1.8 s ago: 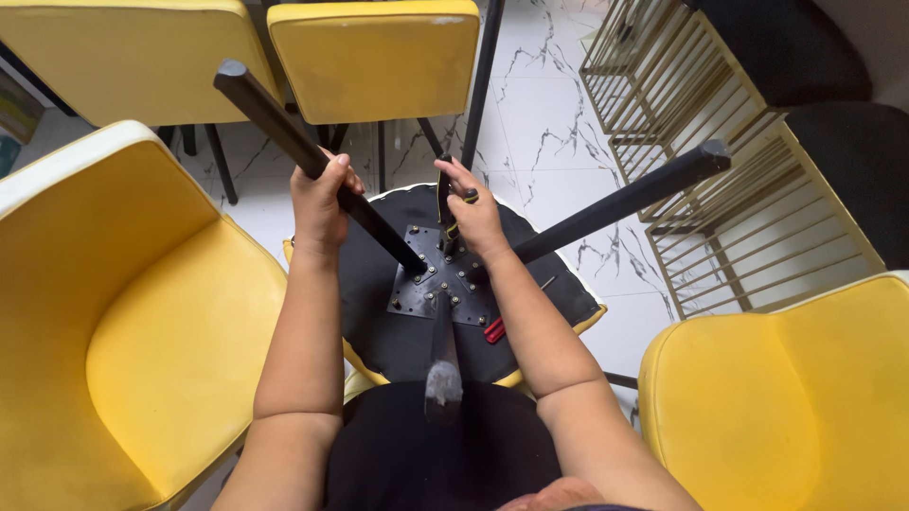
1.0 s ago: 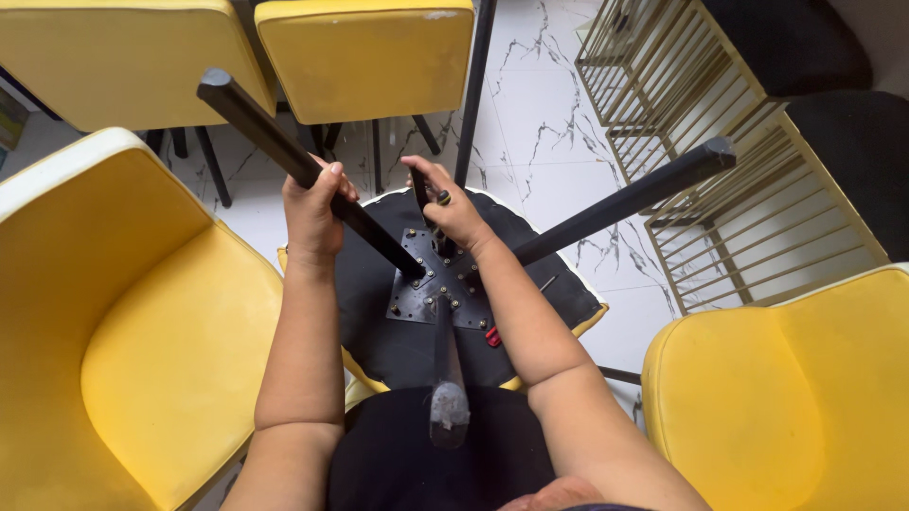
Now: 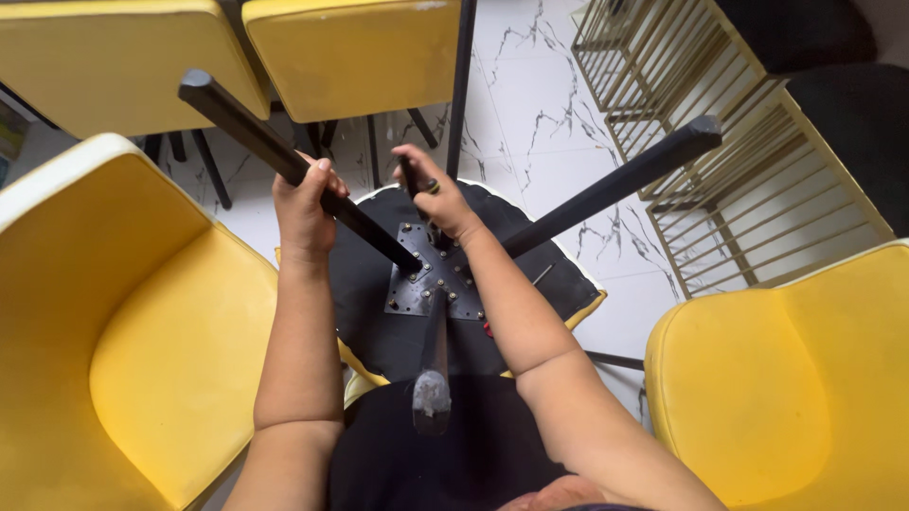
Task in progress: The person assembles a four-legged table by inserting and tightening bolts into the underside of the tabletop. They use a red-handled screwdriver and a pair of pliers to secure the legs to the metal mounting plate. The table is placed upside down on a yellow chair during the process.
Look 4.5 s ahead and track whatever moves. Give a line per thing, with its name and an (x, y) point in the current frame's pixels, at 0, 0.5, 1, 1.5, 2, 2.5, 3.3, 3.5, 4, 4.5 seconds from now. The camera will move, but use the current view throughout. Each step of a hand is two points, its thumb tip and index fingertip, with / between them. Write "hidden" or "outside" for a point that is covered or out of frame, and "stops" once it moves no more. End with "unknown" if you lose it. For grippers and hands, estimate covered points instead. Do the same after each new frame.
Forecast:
black and yellow pliers: (422, 192) (444, 198) (431, 201) (448, 212) (450, 211) (443, 213) (446, 215) (447, 213) (445, 217) (430, 216)
left hand: (326, 162)/(316, 173) (330, 159)/(320, 171) (324, 161)/(315, 173) (325, 164)/(315, 173) (323, 165)/(312, 174) (323, 164)/(313, 174) (381, 183)/(373, 146) (429, 195)/(420, 147) (421, 196)/(424, 169) (414, 205)/(395, 154)
right hand: (419, 200)/(395, 151) (439, 209)/(431, 156) (432, 209)/(415, 163) (450, 208)/(454, 160) (437, 198)/(433, 163) (430, 209)/(421, 174) (449, 212)/(439, 192) (451, 215)/(439, 190) (450, 220)/(435, 199) (426, 225)/(406, 163)

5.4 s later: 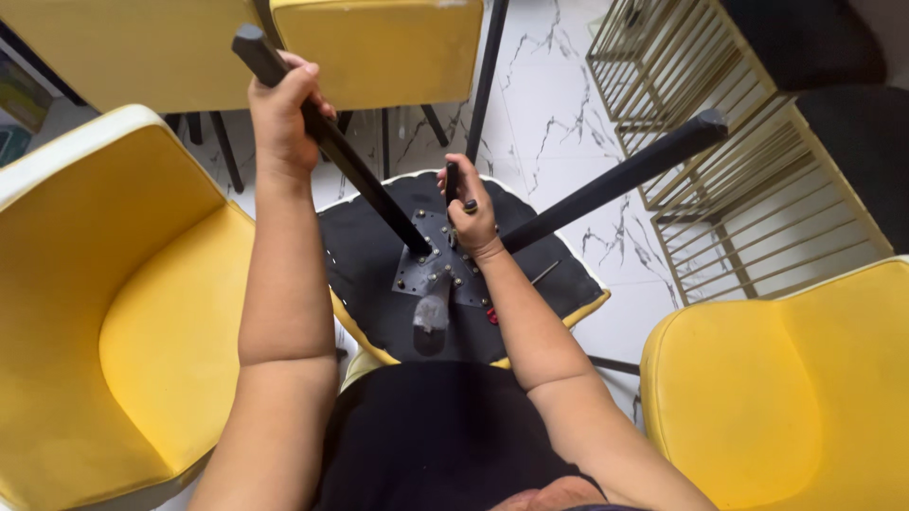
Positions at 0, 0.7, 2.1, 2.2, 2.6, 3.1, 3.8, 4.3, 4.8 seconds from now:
black and yellow pliers: (457, 199) (453, 215) (609, 220) (550, 188) (483, 199) (479, 193) (491, 190) (493, 176) (481, 184)
left hand: (309, 71)/(299, 72) (306, 89)/(290, 91) (345, 133)/(335, 129) (350, 142)/(341, 135) (347, 147)/(338, 143) (351, 149)/(342, 146) (444, 178)/(440, 152) (499, 216)/(504, 185) (480, 215)/(486, 196)
right hand: (453, 206)/(445, 158) (453, 224)/(441, 178) (623, 182)/(630, 166) (570, 169)/(569, 154) (484, 182)/(467, 159) (480, 188)/(464, 157) (491, 184)/(497, 144) (488, 201)/(494, 144) (495, 147)/(492, 153)

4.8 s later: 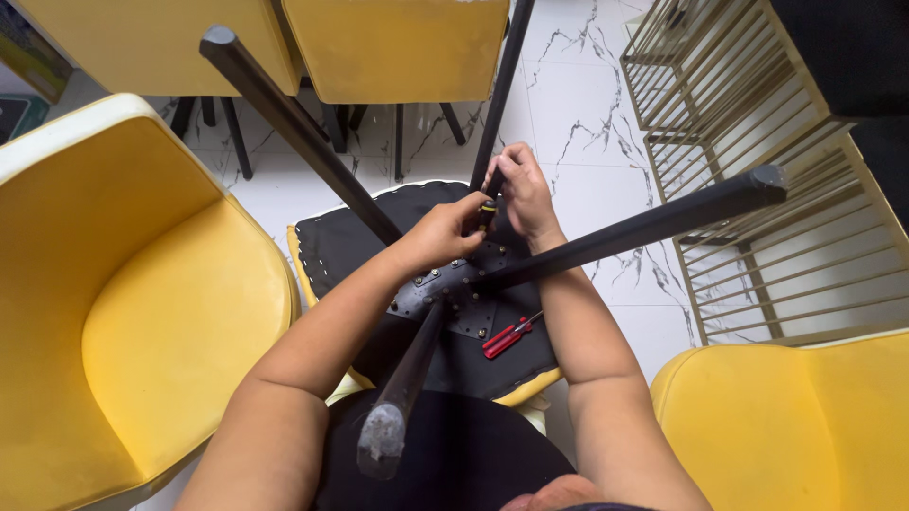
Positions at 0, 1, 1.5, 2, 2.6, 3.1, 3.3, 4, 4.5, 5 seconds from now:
black and yellow pliers: (489, 200) (490, 211) (491, 216) (500, 211) (510, 204) (514, 190) (516, 199) (522, 230) (527, 228) (532, 225)
left hand: (484, 234)/(493, 215) (517, 201)/(513, 199) (475, 175)/(476, 173) (511, 206)/(519, 202) (500, 194)/(507, 185) (518, 218)/(525, 206) (510, 198)/(516, 187) (522, 213)/(531, 212) (527, 226)/(539, 224) (527, 210)/(540, 210)
right hand: (507, 160)/(503, 166) (502, 164)/(487, 187) (507, 176)/(496, 193) (513, 172)/(512, 195) (519, 171)/(513, 193) (512, 166)/(509, 192) (517, 166)/(510, 188) (541, 180)/(543, 204) (535, 181)/(532, 211) (537, 180)/(536, 203)

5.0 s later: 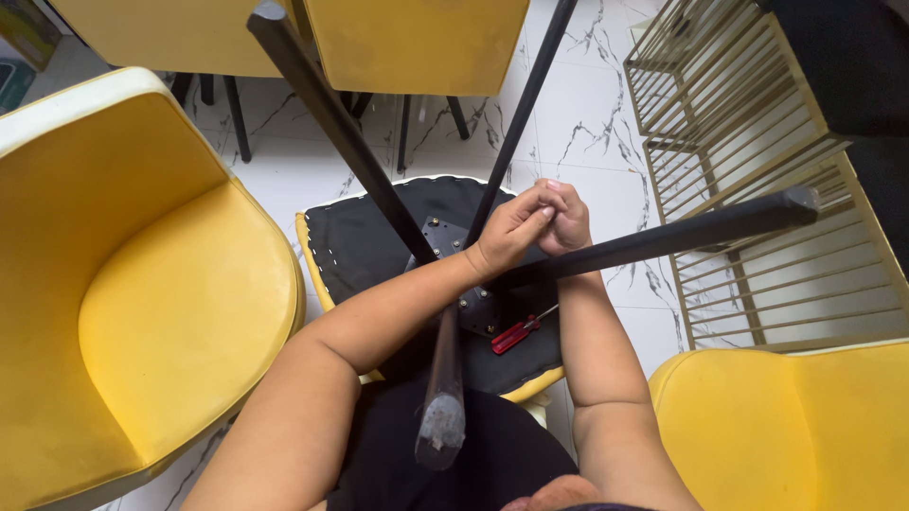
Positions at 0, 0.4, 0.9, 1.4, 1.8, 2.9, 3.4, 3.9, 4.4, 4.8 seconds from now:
black and yellow pliers: (549, 226) (553, 224) (548, 208) (540, 207) (539, 204) (545, 214) (557, 219) (539, 199) (554, 219) (509, 239)
left hand: (548, 211)/(561, 211) (530, 203)/(543, 197) (534, 207)/(548, 203) (528, 204)/(539, 197) (526, 206)/(539, 199) (526, 214)/(542, 209) (545, 213)/(561, 210) (536, 225)/(551, 217) (537, 206)/(557, 195) (502, 195)/(519, 186)
right hand: (555, 180)/(552, 203) (570, 199)/(560, 226) (563, 176)/(559, 205) (547, 174)/(545, 201) (547, 173)/(544, 200) (561, 180)/(551, 209) (573, 189)/(562, 212) (542, 177)/(537, 204) (570, 192)/(560, 219) (641, 189)/(613, 196)

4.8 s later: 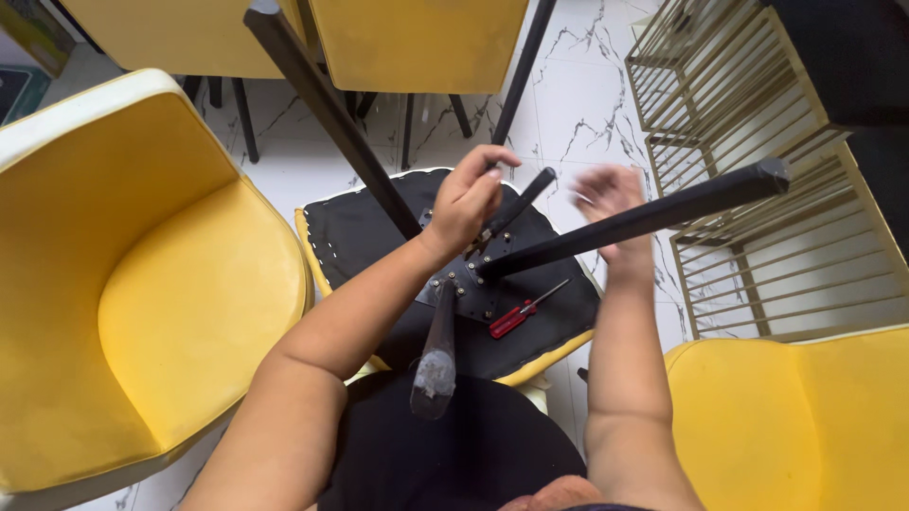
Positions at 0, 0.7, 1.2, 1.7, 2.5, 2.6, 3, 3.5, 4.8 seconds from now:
black and yellow pliers: (504, 216) (494, 226) (475, 248) (474, 249) (474, 244) (475, 247) hidden hidden (493, 232)
left hand: (496, 173)/(513, 164) (476, 202)/(494, 195) (477, 205)/(496, 205) (479, 208)/(496, 204) (471, 203)/(488, 200) (473, 205)/(489, 202) (485, 208)/(499, 207) (490, 208)/(503, 206) (490, 195)/(505, 193)
right hand: (633, 168)/(607, 176) (504, 161)/(500, 160) (488, 148)/(484, 183) (485, 148)/(481, 182) (478, 148)/(474, 181) (477, 148)/(473, 182) (495, 152)/(485, 185) (505, 161)/(495, 192) (520, 183)/(505, 203)

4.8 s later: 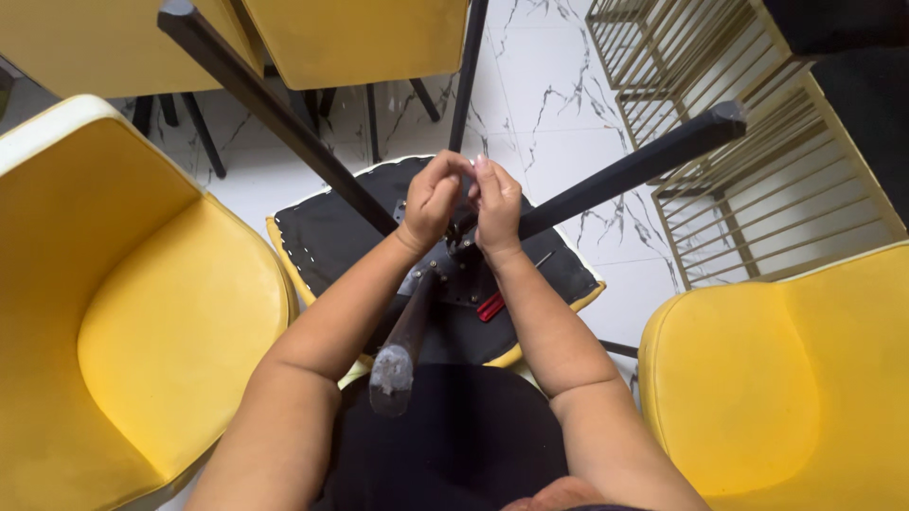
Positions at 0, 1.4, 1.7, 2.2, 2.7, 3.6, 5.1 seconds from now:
black and yellow pliers: (463, 213) (443, 209) (468, 212) (448, 219) (446, 217) (502, 225) (489, 230)
left hand: (454, 175)/(469, 171) (428, 151)/(444, 152) (452, 172)/(471, 180) (433, 186)/(450, 187) (435, 173)/(452, 177) (452, 248)/(450, 235) (453, 248)/(452, 236)
right hand: (485, 158)/(473, 182) (469, 177)/(476, 205) (496, 125)/(490, 161) (459, 137)/(459, 169) (476, 168)/(474, 195) (623, 178)/(595, 208) (595, 178)/(570, 209)

